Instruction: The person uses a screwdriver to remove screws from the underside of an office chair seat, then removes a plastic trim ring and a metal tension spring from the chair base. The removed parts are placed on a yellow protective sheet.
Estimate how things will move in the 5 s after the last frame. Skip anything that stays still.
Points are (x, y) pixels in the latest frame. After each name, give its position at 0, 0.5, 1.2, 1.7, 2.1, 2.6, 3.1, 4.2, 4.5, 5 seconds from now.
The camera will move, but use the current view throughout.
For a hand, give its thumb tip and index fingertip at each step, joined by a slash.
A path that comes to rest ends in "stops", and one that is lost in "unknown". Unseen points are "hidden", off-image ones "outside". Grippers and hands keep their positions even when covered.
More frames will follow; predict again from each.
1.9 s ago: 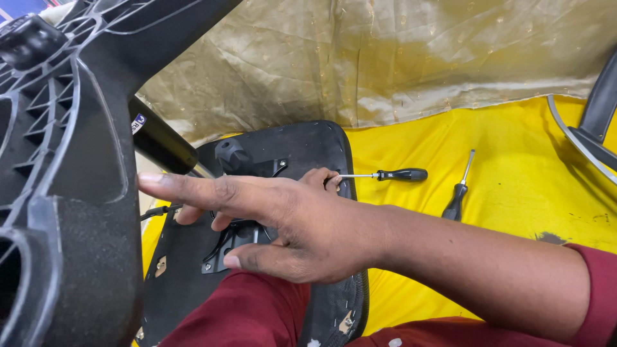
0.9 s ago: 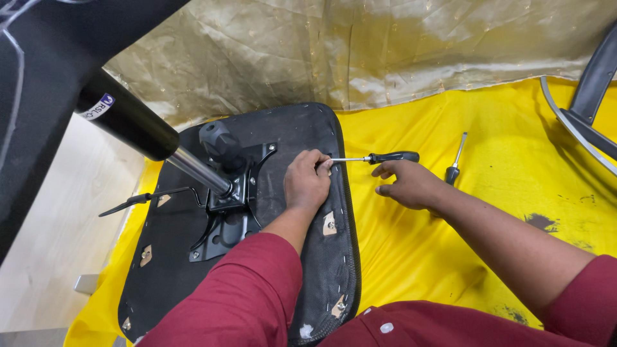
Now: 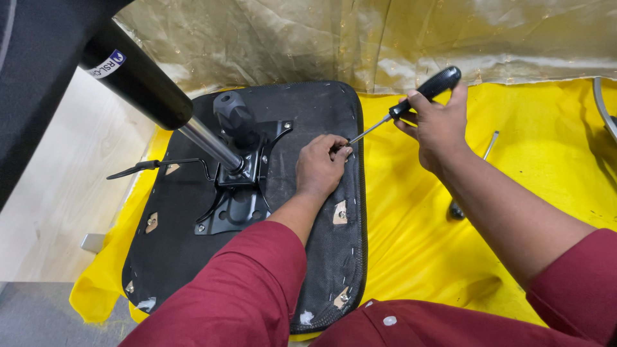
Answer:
black-handled Phillips screwdriver: (413, 102) (362, 92) (366, 98) (367, 100) (362, 101) (351, 99) (340, 99) (339, 107) (349, 102) (389, 123)
right hand: (411, 98)/(440, 83) (363, 98)/(376, 43) (352, 109)/(369, 54) (369, 70)/(362, 48) (344, 72)/(351, 65) (332, 78)/(327, 60) (331, 79)/(323, 59) (331, 96)/(341, 69) (347, 78)/(359, 56) (395, 85)/(405, 71)

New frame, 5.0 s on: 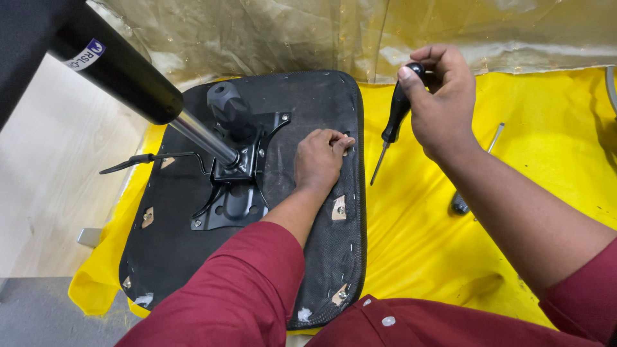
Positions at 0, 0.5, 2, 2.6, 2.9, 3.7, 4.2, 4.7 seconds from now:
black-handled Phillips screwdriver: (395, 118) (389, 160) (393, 171) (394, 170) (394, 170) (387, 85) (374, 85) (366, 87)
left hand: (352, 140)/(344, 142) (339, 129)/(332, 131) (347, 141)/(351, 132) (351, 144)/(346, 122) (349, 145)/(344, 120) (350, 144)/(347, 124) (348, 145)/(344, 121) (351, 141)/(345, 130)
right hand: (402, 72)/(413, 58) (396, 121)/(402, 114) (406, 136)/(411, 136) (406, 137)/(411, 137) (406, 137)/(411, 137) (397, 52)/(407, 28) (382, 58)/(391, 33) (373, 62)/(379, 34)

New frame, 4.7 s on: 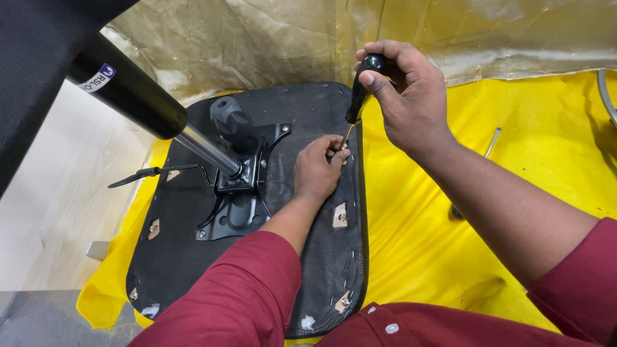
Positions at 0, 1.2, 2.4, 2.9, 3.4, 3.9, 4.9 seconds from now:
black-handled Phillips screwdriver: (358, 100) (349, 112) (334, 111) (326, 110) (326, 112) (331, 113) (328, 117)
right hand: (363, 77)/(367, 51) (326, 100)/(367, 68) (318, 92)/(342, 75) (326, 90)/(329, 79) (331, 89)/(326, 87) (319, 92)/(335, 79) (318, 107)/(317, 87)

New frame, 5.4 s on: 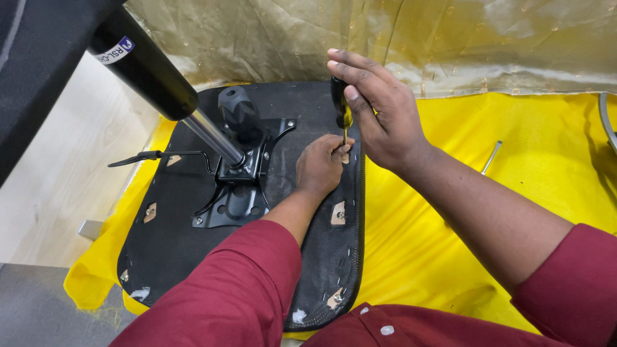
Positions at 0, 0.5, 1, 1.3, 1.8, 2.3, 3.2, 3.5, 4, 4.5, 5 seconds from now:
right hand: (348, 90)/(331, 68) (326, 114)/(332, 94) (323, 116)/(344, 91) (345, 103)/(335, 83) (325, 111)/(353, 87) (337, 105)/(345, 91) (330, 106)/(347, 90) (340, 97)/(337, 83) (328, 108)/(342, 88) (329, 111)/(335, 90) (336, 96)/(340, 79)

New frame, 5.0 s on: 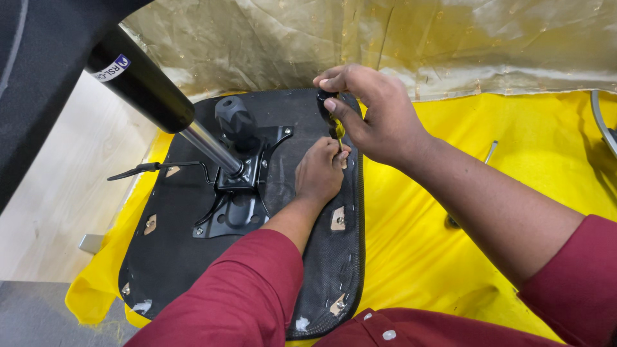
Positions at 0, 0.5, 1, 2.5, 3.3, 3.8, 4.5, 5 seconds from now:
left hand: (347, 151)/(346, 151) (344, 152)/(343, 150) (350, 155)/(345, 154) (344, 156)/(340, 149) (334, 159)/(338, 147) (333, 160)/(340, 149) (335, 162)/(339, 150) (339, 160)/(344, 148)
right hand: (327, 104)/(330, 88) (338, 102)/(332, 84) (324, 117)/(342, 90) (340, 97)/(355, 85) (334, 104)/(347, 92) (331, 103)/(345, 90) (335, 110)/(349, 95) (334, 107)/(340, 89)

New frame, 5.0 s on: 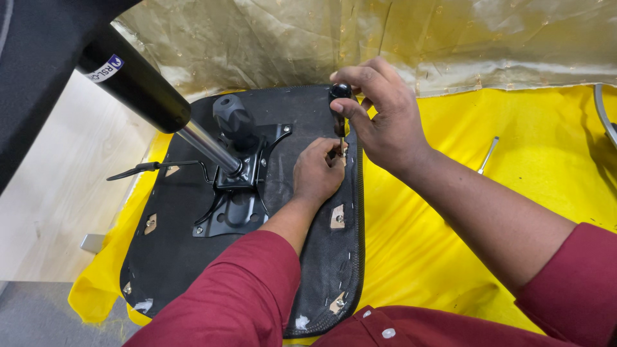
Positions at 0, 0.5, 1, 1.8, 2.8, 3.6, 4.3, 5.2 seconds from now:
left hand: (340, 159)/(345, 147) (343, 157)/(345, 144) (350, 154)/(345, 145) (347, 149)/(345, 148) (347, 154)/(345, 147) (349, 156)/(344, 150) (354, 166)/(344, 144) (346, 122)/(334, 117)
right hand: (335, 105)/(340, 87) (355, 89)/(342, 74) (328, 102)/(331, 85) (323, 106)/(308, 91) (317, 114)/(352, 88) (336, 102)/(331, 85) (326, 107)/(333, 91) (337, 102)/(315, 72)

